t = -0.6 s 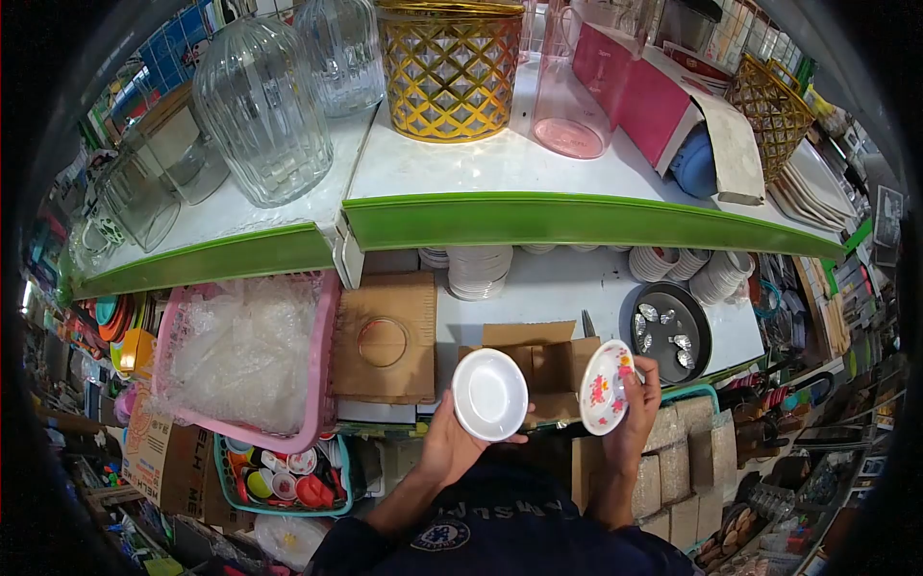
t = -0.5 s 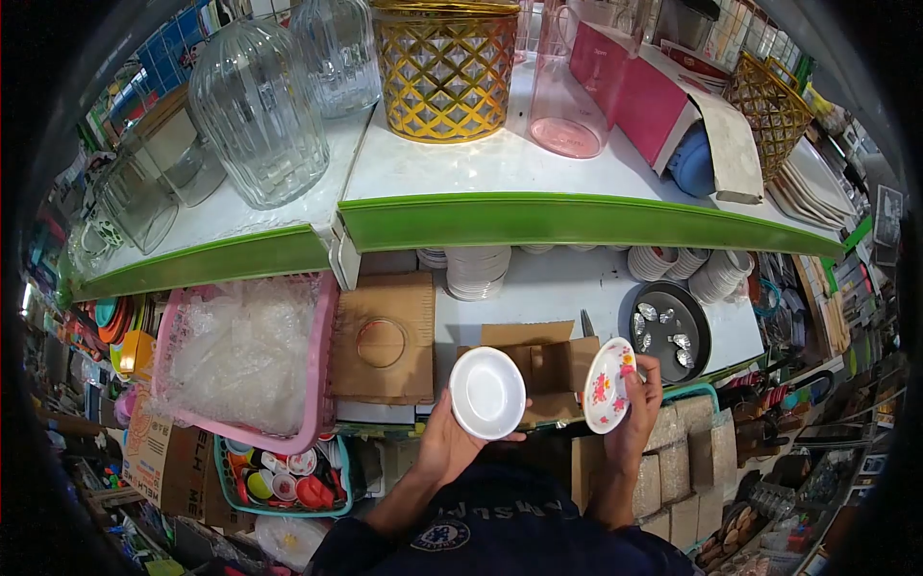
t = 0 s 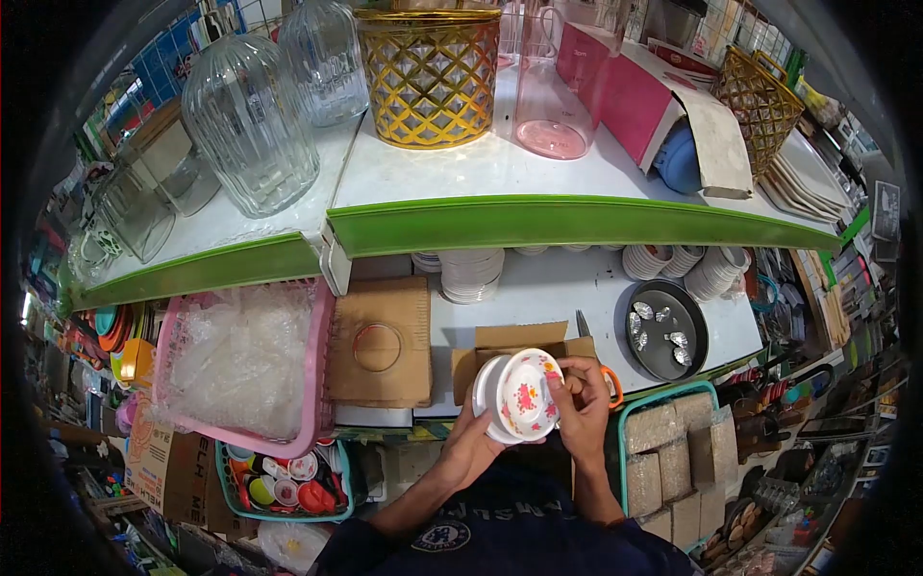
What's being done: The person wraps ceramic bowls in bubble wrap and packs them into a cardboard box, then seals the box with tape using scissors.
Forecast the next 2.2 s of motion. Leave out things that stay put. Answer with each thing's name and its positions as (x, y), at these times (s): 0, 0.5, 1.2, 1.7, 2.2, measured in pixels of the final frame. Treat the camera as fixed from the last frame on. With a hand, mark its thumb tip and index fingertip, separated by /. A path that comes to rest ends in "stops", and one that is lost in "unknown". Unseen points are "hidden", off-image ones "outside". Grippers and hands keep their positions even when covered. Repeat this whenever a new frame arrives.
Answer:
stack of small white bowls: (492, 400) (498, 403) (515, 402) (528, 376) (530, 351)
small white bowl with pink flowers: (529, 395) (508, 403) (519, 406) (530, 379) (528, 368)
left hand: (488, 408)/(495, 370) (492, 420)/(493, 374) (492, 396)/(506, 366) (495, 375)/(493, 338) (496, 362)/(502, 334)
right hand: (550, 379)/(556, 364) (534, 391)/(540, 375) (552, 384)/(546, 375) (565, 365)/(565, 353) (564, 364)/(565, 339)

